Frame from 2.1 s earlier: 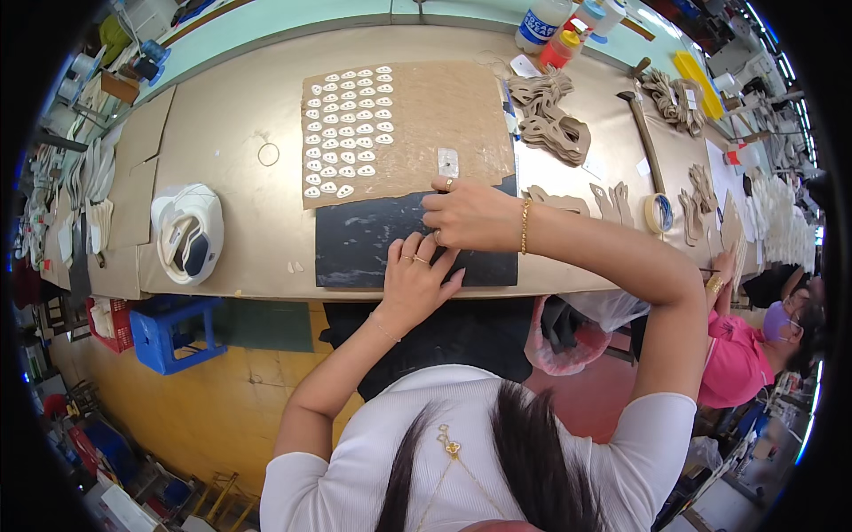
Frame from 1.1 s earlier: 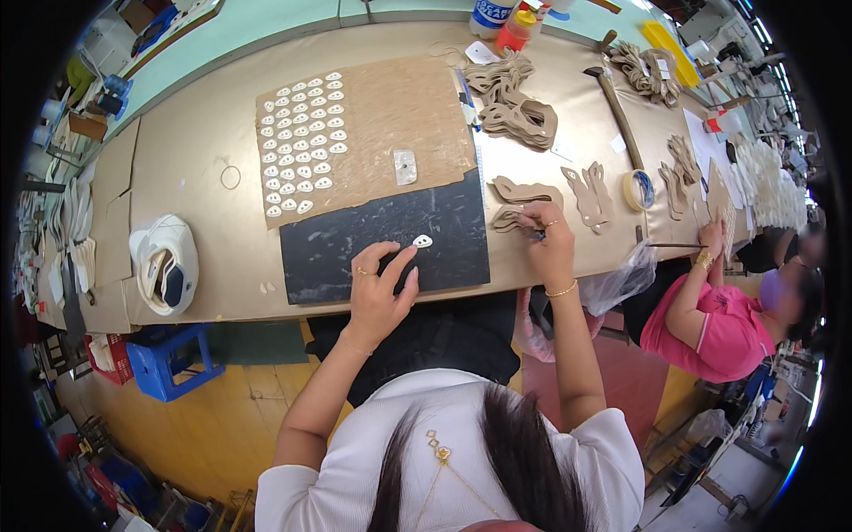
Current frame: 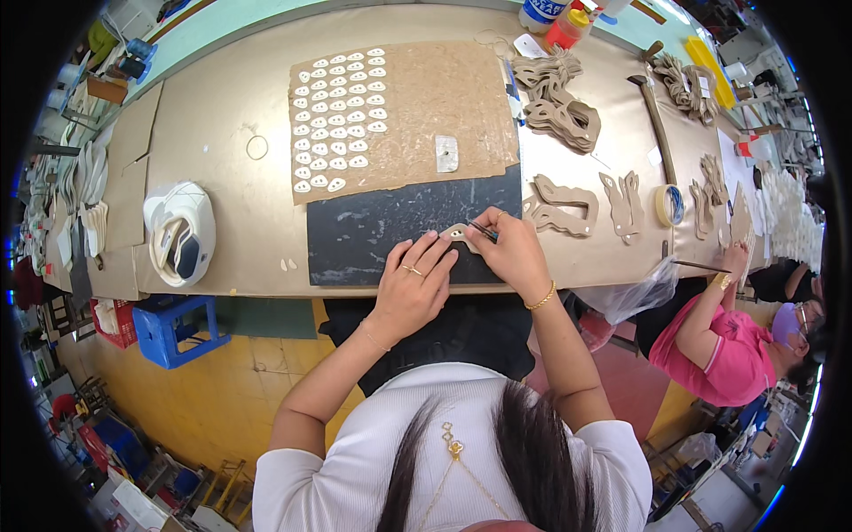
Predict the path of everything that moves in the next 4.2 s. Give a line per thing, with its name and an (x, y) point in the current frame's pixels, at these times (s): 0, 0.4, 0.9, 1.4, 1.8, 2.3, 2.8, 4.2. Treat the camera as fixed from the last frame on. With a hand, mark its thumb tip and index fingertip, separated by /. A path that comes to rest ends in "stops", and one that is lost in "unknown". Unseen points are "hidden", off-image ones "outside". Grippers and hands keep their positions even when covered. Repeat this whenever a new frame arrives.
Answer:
small dark snips with teal grip: (482, 230) (485, 231) (485, 228) (482, 223) (488, 218) (517, 210) (508, 236) (582, 295)
wavy beige leather strip: (467, 239) (468, 238) (468, 238) (472, 239) (476, 244) (484, 246) (484, 246) (573, 299)
left hand: (442, 277)/(451, 253) (448, 272)/(457, 241) (449, 274)/(459, 241) (444, 276)/(458, 241) (452, 271)/(460, 242) (452, 274)/(464, 239) (454, 274)/(461, 240) (454, 290)/(479, 267)
right hand: (466, 231)/(477, 229) (466, 236)/(479, 231) (469, 234)/(482, 230) (471, 233)/(483, 228) (469, 227)/(482, 221) (493, 206)/(507, 201) (505, 243)/(510, 228) (577, 305)/(580, 293)

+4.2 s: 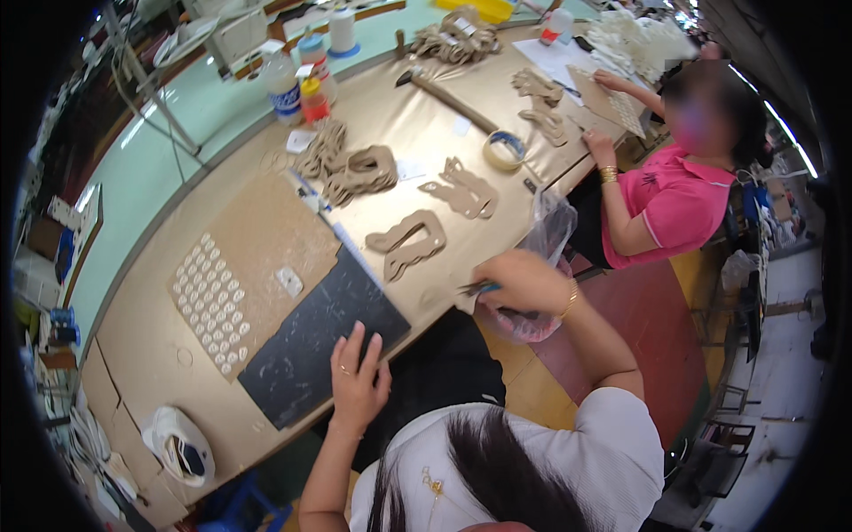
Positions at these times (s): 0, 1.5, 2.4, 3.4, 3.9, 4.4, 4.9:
small dark snips with teal grip: (479, 287) (312, 256) (261, 314) (375, 270) (432, 250) (423, 251) (367, 305)
wavy beige leather strip: (466, 301) (446, 199) stops
small white oval patch: hidden (248, 347) (265, 318) (350, 324) stops
wavy beige leather strip: hidden hidden hidden hidden (410, 252) (394, 258) (359, 324)
left hand: (381, 362)/(377, 335) (329, 341)/(295, 323) (335, 327)/(295, 315) (363, 349)/(350, 330) (360, 351)/(344, 336) (350, 351)/(343, 341) (350, 360)/(345, 352)
right hand: (480, 298)/(478, 286) (325, 256)/(310, 248) (252, 309)/(253, 307) (330, 303)/(323, 301) (431, 244)/(415, 241) (398, 261)/(397, 259) (352, 320)/(362, 306)

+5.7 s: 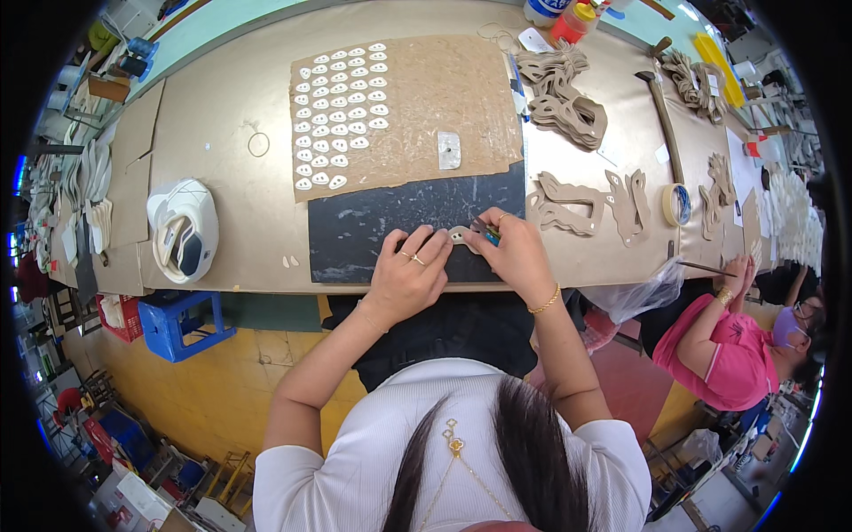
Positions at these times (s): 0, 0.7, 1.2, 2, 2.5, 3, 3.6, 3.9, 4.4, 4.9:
small dark snips with teal grip: (487, 231) (492, 230) (487, 225) (486, 219) (485, 218) (562, 212) (518, 240) (522, 264) (585, 260) (667, 243)
wavy beige leather strip: (469, 241) (471, 242) (474, 243) (477, 243) (477, 244) (492, 244) (485, 242) (488, 259) (560, 252) (645, 244)
right hand: (465, 236)/(481, 226) (472, 234)/(485, 233) (472, 232)/(485, 216) (466, 229)/(486, 216) (466, 230)/(483, 216) (530, 203)/(538, 200) (509, 250)/(518, 231) (508, 272)/(502, 257) (567, 262)/(584, 250) (656, 235)/(666, 240)

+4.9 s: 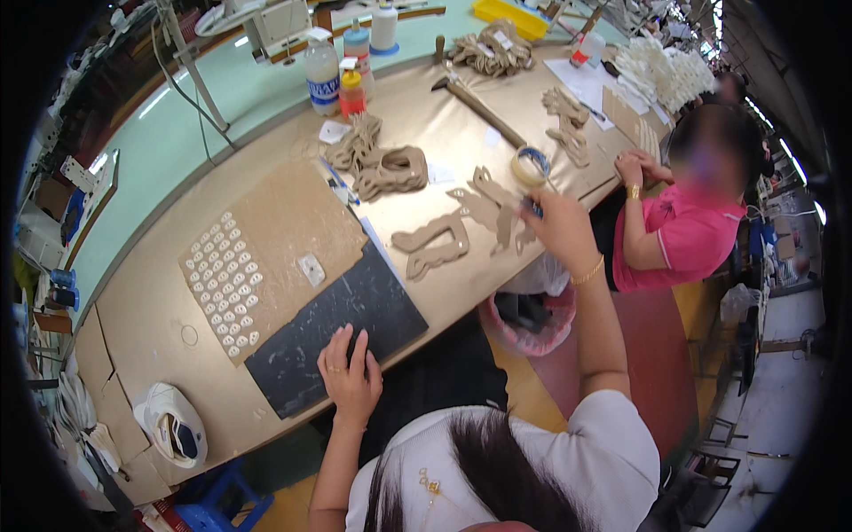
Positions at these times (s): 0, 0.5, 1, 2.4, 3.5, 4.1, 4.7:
small dark snips with teal grip: (532, 207) (531, 181) (499, 206) hidden hidden (280, 304) (342, 316)
wavy beige leather strip: (514, 223) (502, 202) (477, 194) hidden hidden hidden hidden
small white oval patch: hidden hidden hidden hidden (268, 327) (288, 310) (354, 318)
brown paper sheet with rows of white patches: (272, 253) (272, 253) (272, 253) (272, 253) (272, 253) (285, 231) (293, 237)
left hand: (366, 354)/(363, 332) (368, 354)/(367, 332) (329, 353)/(313, 327) (324, 340)/(293, 326) (322, 340)/(293, 326) (320, 340)/(284, 326) (327, 351)/(307, 335)
right hand: (516, 210)/(531, 205) (512, 179)/(516, 187) (476, 205)/(496, 192) (258, 328)/(260, 323) (257, 319)/(259, 316) (277, 298)/(277, 298) (337, 309)/(341, 307)

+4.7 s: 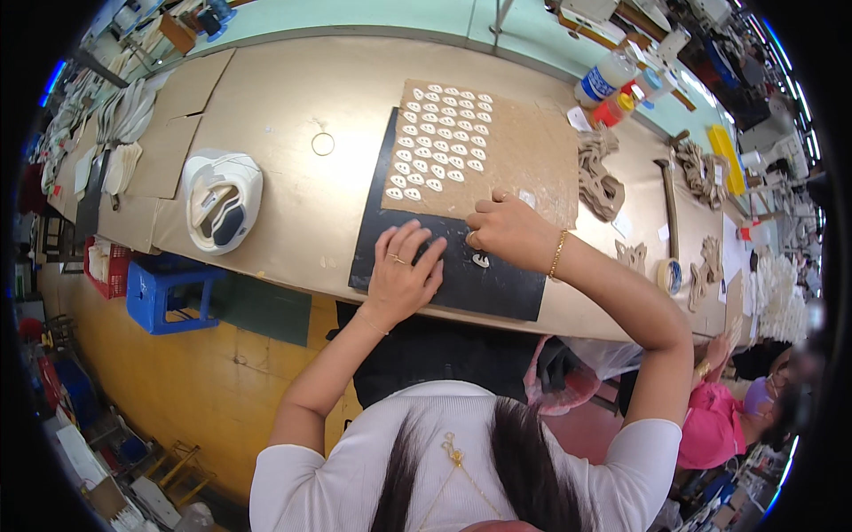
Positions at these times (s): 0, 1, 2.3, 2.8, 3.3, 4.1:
small dark snips with teal grip: (479, 251) (591, 273) (500, 270) (500, 270) (501, 269) (498, 256)
wavy beige leather strip: hidden (566, 272) (481, 274) (482, 275) stops
left hand: (438, 266)/(440, 239) (454, 284)/(467, 266) (450, 295)/(462, 283) (458, 296)/(470, 280) (461, 301)/(477, 272) (461, 304)/(476, 274)
right hand: (482, 243)/(484, 244) (578, 269)/(584, 265) (481, 268)/(491, 268) (481, 269)/(492, 270) (486, 270)/(494, 270) (486, 264)/(498, 258)

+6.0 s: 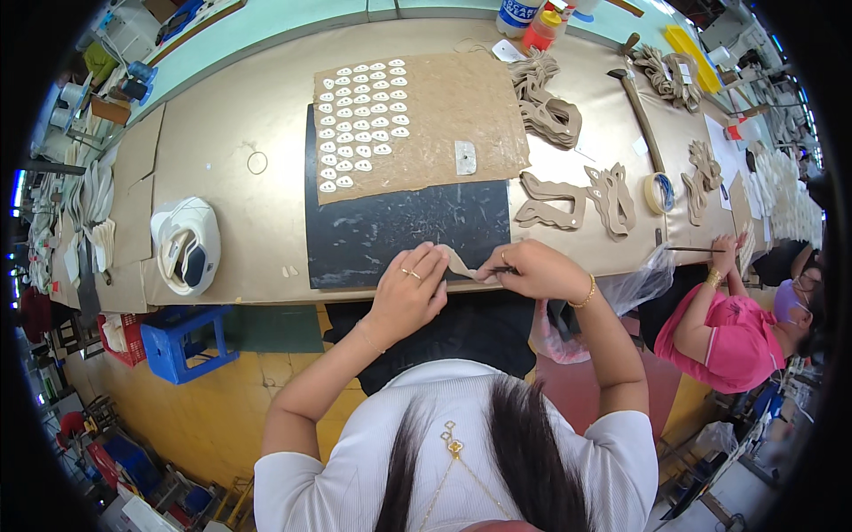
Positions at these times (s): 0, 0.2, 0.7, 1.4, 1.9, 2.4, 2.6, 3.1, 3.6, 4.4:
small dark snips with teal grip: (503, 270) (508, 274) (648, 256) (659, 184) (640, 220) (454, 167) (401, 176) (396, 180) (391, 184) hidden
wavy beige leather strip: (462, 269) (466, 264) (619, 230) (634, 165) (614, 194) hidden hidden hidden hidden hidden
small white oval patch: (362, 165) (362, 165) (362, 165) (362, 165) (362, 165) (362, 165) (362, 165) (375, 181) (387, 197) hidden
left hand: (438, 281)/(445, 251) (434, 279)/(440, 248) (424, 265)/(431, 235) (426, 264)/(440, 244) (409, 240)/(410, 206) (422, 233)/(412, 196) (423, 252)/(413, 213) (424, 253)/(420, 217) (422, 249)/(415, 219) (435, 266)/(439, 246)
right hand: (495, 277)/(480, 270) (498, 284)/(484, 273) (628, 248)/(630, 236) (639, 175)/(638, 181) (623, 207)/(625, 212) (440, 183)/(450, 162) (410, 181)/(405, 167) (379, 187)/(377, 184) (391, 176)/(397, 178) (437, 231)/(440, 230)

